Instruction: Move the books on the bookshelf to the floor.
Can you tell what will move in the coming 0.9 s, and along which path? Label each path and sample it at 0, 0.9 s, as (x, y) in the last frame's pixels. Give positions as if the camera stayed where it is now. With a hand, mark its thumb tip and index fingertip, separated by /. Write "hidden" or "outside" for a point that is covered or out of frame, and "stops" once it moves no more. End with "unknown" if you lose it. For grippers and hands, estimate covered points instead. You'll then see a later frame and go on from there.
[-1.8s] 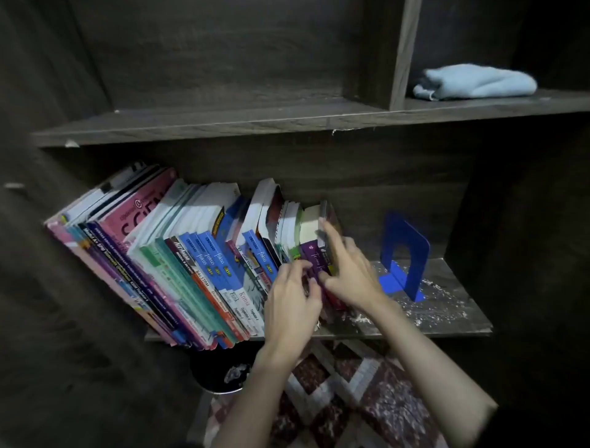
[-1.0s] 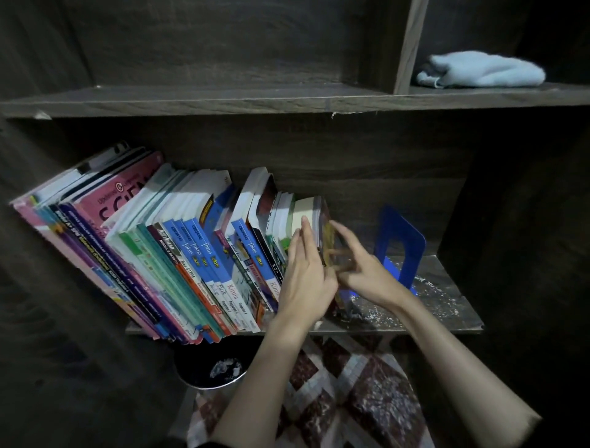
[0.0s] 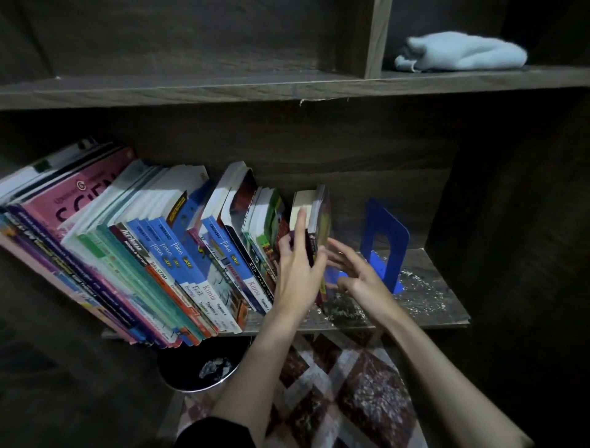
left hand: (328, 244)/(304, 201) (322, 253)/(311, 219)
right hand: (337, 284)/(327, 238) (339, 288)/(346, 233)

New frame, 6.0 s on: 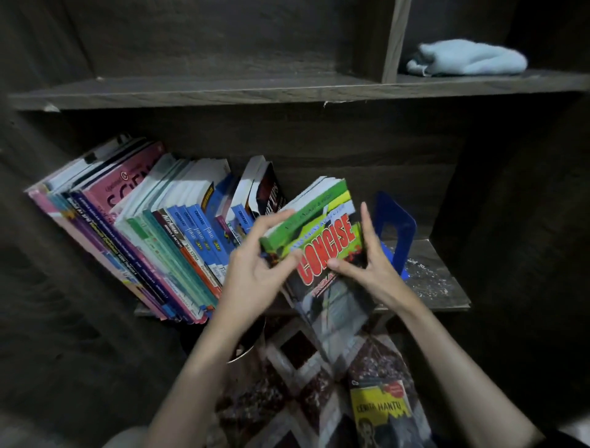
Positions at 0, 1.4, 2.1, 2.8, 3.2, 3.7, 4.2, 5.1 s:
books with green Concise cover: (327, 263) (387, 412) (378, 401) stops
books with dark Hot Tips cover: (256, 199) (256, 199) (256, 199) (265, 223) (281, 224) (312, 318) (316, 420) (311, 397)
left hand: (305, 253)/(300, 214) (367, 418)/(360, 386) (346, 363)/(353, 354) (283, 216)/(253, 178) (293, 217)/(283, 181) (268, 283)/(247, 248) (286, 374)/(275, 361) (292, 412)/(287, 388)
right hand: (316, 264)/(360, 195) (390, 416)/(396, 379) (349, 362)/(337, 365) (263, 276)/(288, 214) (287, 273)/(314, 215) (318, 271)/(344, 212) (335, 410)/(321, 386) (312, 417)/(321, 396)

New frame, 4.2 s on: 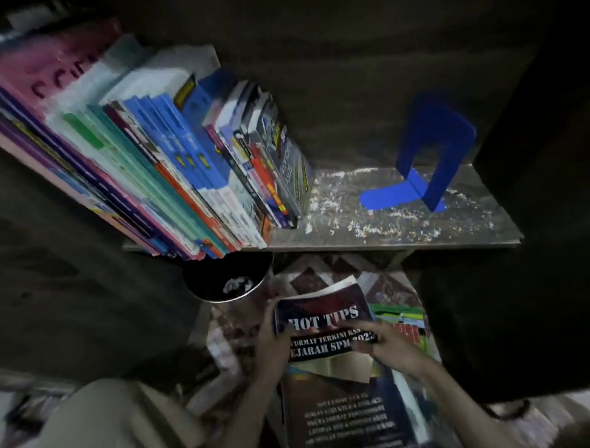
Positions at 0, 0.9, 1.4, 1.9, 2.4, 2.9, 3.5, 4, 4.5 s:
books with dark Hot Tips cover: (336, 369) (323, 338) (315, 332) stops
books with grey Xpress Ekonomi Asas cover: (275, 162) (275, 162) (275, 162) (275, 162) (276, 153) (285, 143) (302, 166) (351, 331) (326, 376)
left hand: (298, 313)/(285, 298) (303, 342)/(297, 321) unknown
right hand: (351, 347)/(336, 325) (323, 348)/(332, 329) (326, 339)/(324, 330) (302, 210)/(281, 200) (307, 202)/(285, 187) (290, 181)/(299, 139) (302, 190)/(345, 122) (344, 310)/(352, 235) (323, 366)/(330, 334)

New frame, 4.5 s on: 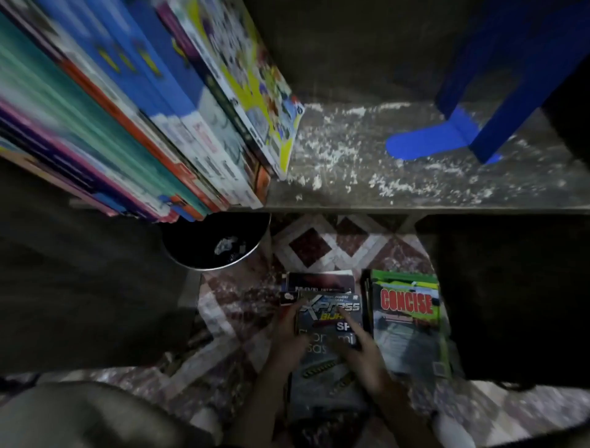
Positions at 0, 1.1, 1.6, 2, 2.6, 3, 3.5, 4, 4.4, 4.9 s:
books with grey Xpress Ekonomi Asas cover: (329, 351) (321, 327) (320, 305) (320, 305) (320, 305) (320, 305) (320, 305) (320, 305) hidden hidden
yellow comic with blue textbooks: (221, 92) (221, 92) (221, 92) (223, 90) (260, 68) (244, 78) (240, 88) (249, 99) (353, 223) (354, 374)
left hand: (318, 340)/(313, 304) (306, 319)/(304, 286) (231, 80)/(256, 54) (110, 4)/outside (283, 10)/outside (262, 70)/outside (269, 115)/outside (245, 125)/outside (259, 179)/(250, 86) (320, 327)/(317, 306)
right hand: (327, 341)/(335, 306) (322, 330)/(335, 286) (307, 162)/(292, 164) (204, 110)/(211, 1) (275, 98)/(321, 24) (287, 138)/(301, 49) (274, 86)/outside (280, 89)/(267, 2) (386, 169)/(362, 50) (369, 349)/(349, 312)

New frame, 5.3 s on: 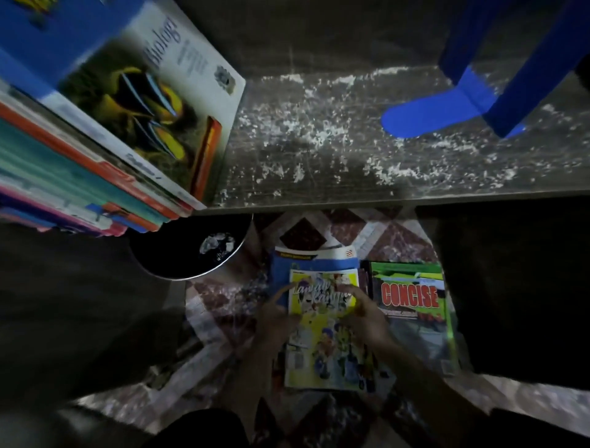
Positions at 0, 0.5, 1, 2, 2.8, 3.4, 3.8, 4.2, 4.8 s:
yellow comic with blue textbooks: (323, 325) (322, 323) (315, 313) stops
books with blue Fokus Biologi cover: (129, 92) (129, 92) (129, 92) (154, 48) outside (328, 381) (426, 415) (452, 325) (457, 316)
left hand: (298, 320)/(299, 289) (300, 318)/(292, 285) (303, 263)/(313, 264) unknown
right hand: (347, 323)/(334, 293) (343, 322)/(336, 289) (314, 259)/(295, 268) (127, 103)/outside outside (384, 296)/(364, 135) (442, 401)/(417, 321) (453, 314)/(460, 274) (449, 314)/(457, 276)

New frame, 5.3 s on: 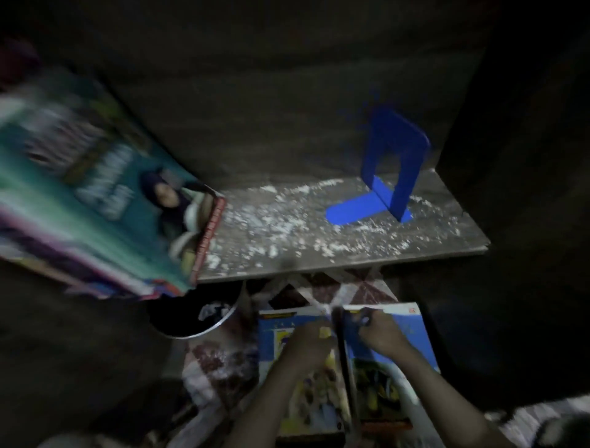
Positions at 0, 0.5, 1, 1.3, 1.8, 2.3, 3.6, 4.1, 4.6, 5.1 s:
books with teal Strategi Pendidikan Islam cover: (111, 185) (126, 193) (120, 191) (125, 192) (149, 190) (138, 182) (311, 418) (304, 365) (295, 365) (244, 392)
left hand: (337, 336)/(341, 334) outside (3, 187)/outside (38, 180)/outside (121, 143)/(70, 74) (93, 214)/(39, 141) (275, 379)/(275, 348) (271, 337)/(269, 310) (275, 346)/(274, 335) (62, 253)/(67, 230)
right hand: (362, 328)/(355, 330) (131, 253)/(125, 204) (98, 254)/(109, 193) (117, 249)/(126, 188) (148, 246)/(161, 182) (146, 172)/(183, 69) (329, 378)/(314, 341) (324, 338)/(317, 309) (313, 342)/(317, 319) (135, 263)/(111, 250)

